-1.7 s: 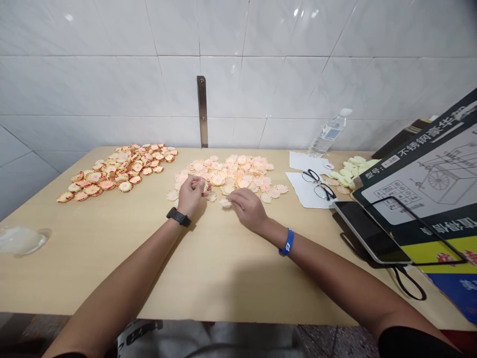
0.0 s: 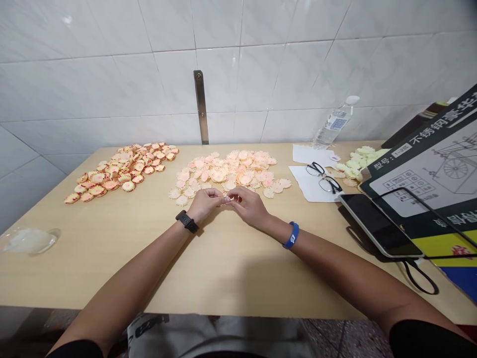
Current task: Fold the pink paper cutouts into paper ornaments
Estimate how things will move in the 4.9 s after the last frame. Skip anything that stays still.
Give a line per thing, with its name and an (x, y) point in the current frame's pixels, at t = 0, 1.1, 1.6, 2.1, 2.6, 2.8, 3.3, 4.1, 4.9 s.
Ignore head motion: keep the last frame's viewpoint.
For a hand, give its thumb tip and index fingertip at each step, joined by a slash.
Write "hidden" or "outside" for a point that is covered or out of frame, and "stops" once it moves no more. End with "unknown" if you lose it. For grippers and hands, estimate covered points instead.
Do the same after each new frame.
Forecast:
pale pink paper flower cutout: (227, 199) (215, 193) (227, 198) (228, 198) (232, 190) (235, 188) (228, 193) (229, 194) (221, 193)
left hand: (234, 200)/(224, 201) (223, 186)/(217, 193) (232, 196)/(221, 197) (232, 195)/(225, 197) (220, 187)/(214, 191) (213, 182)/(210, 181) (230, 193)/(217, 202) (231, 194)/(228, 197) (222, 192)/(218, 197)
right hand: (228, 200)/(228, 200) (249, 195)/(237, 196) (228, 199)/(228, 199) (233, 192)/(230, 198) (232, 189)/(237, 195) (235, 187)/(238, 192) (234, 190)/(231, 193) (233, 193)/(231, 197) (246, 188)/(240, 193)

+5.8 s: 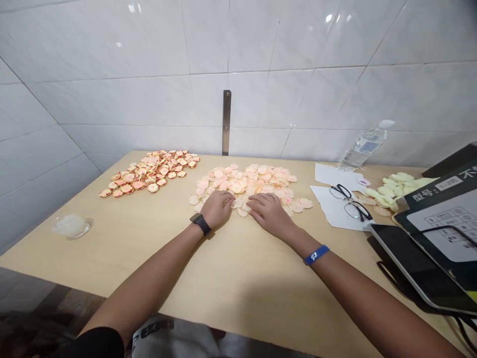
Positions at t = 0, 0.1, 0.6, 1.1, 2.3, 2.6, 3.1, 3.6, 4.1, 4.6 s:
red-edged yellow paper flower cutout: hidden hidden hidden hidden (262, 214) (254, 214) (248, 194) (247, 204) (263, 211) (244, 214)
left hand: (233, 200)/(238, 203) (234, 202)/(238, 206) (191, 170)/(192, 165) (157, 189)/(155, 187) (263, 223)/(269, 209) (257, 220)/(263, 210) (224, 202)/(206, 181) (210, 203)/(212, 202) (170, 231)/(162, 216) (185, 231)/(181, 217)
right hand: (252, 209)/(246, 207) (249, 211)/(246, 209) (261, 198)/(259, 190) (259, 200)/(254, 194) (257, 217)/(254, 213) (254, 215)/(248, 214) (241, 197)/(245, 196) (243, 202)/(243, 207) (256, 211)/(257, 210) (236, 219)/(236, 218)

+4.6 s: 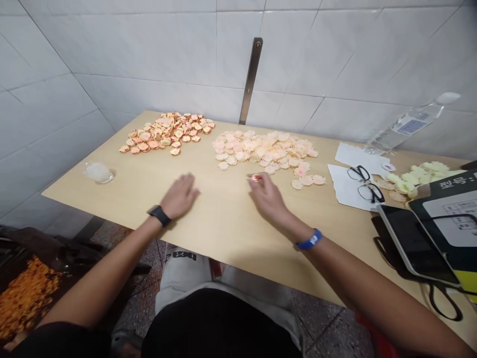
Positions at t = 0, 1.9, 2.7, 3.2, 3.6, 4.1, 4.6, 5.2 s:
red-edged yellow paper flower cutout: (256, 178) (255, 178) (262, 172) (263, 177) (259, 176) (259, 174) (261, 168) (266, 175)
right hand: (247, 181)/(246, 181) (249, 182)/(254, 176) (265, 168)/(255, 174) (263, 170)/(257, 178) (265, 168)/(258, 180) (262, 172)/(263, 180) (270, 166)/(263, 175) (266, 175)/(263, 179)

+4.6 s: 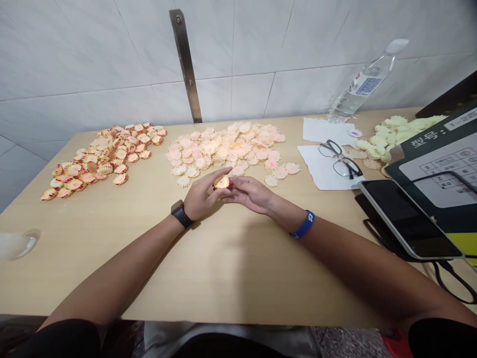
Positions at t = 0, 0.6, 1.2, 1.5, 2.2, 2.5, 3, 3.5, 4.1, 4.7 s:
red-edged yellow paper flower cutout: (222, 182) (229, 190) (226, 193) (230, 191) (227, 194) (228, 188) (227, 192) (229, 189) (226, 189) (225, 196)
left hand: (231, 190)/(232, 171) (240, 201)/(241, 180) (239, 201)/(240, 185) (238, 201)/(239, 183) (237, 199)/(240, 180) (231, 193)/(237, 180) (239, 205)/(239, 180) (234, 196)/(238, 181) (232, 193)/(235, 178) (240, 204)/(240, 179)
right hand: (230, 180)/(228, 189) (227, 193)/(228, 195) (225, 189)/(223, 194) (234, 195)/(225, 196) (227, 189)/(225, 196) (232, 190)/(225, 194) (226, 189)/(225, 200) (232, 187)/(223, 191) (229, 187)/(223, 190) (222, 190)/(222, 200)

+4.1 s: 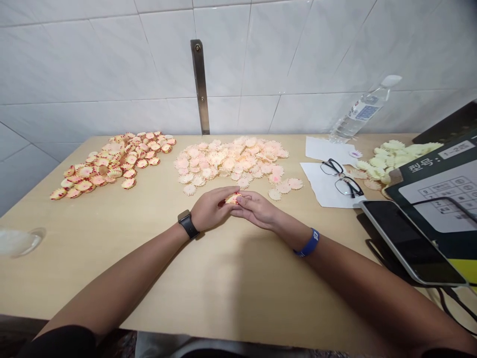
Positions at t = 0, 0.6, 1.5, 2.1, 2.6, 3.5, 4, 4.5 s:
red-edged yellow paper flower cutout: (233, 200) (231, 206) (234, 201) (232, 203) (234, 197) (231, 197) (228, 193) (225, 194)
left hand: (238, 204)/(241, 189) (245, 215)/(246, 191) (240, 208)/(243, 189) (244, 217)/(247, 188) (233, 202)/(241, 191) (239, 205)/(239, 189) (234, 195)/(234, 199) (236, 191)/(232, 194)
right hand: (236, 198)/(229, 201) (229, 201)/(228, 210) (230, 200)/(227, 206) (231, 203)/(231, 211) (237, 200)/(229, 205) (236, 199)/(229, 199) (234, 196)/(230, 198) (239, 190)/(237, 192)

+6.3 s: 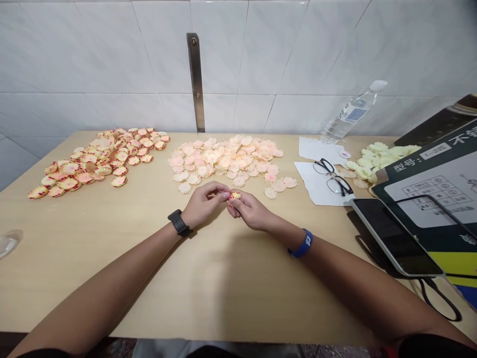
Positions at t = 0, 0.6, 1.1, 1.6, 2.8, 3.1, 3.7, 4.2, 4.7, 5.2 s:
red-edged yellow paper flower cutout: (234, 197) (232, 196) (235, 192) (238, 189) (231, 204) (230, 194) (232, 196) (231, 209) (230, 198) (232, 201)
left hand: (231, 194)/(229, 195) (234, 195)/(230, 201) (230, 194)/(230, 198) (233, 198)/(236, 180) (240, 211)/(245, 191) (234, 200)/(238, 185) (232, 199)/(239, 194) (242, 214)/(245, 192) (239, 206)/(239, 193) (237, 207)/(241, 189)
right hand: (228, 197)/(232, 209) (235, 195)/(223, 200) (236, 181)/(227, 199) (239, 176)/(229, 193) (230, 199)/(231, 207) (236, 196)/(230, 201) (234, 196)/(224, 202) (228, 202)/(229, 209) (233, 198)/(227, 202) (232, 199)/(230, 205)

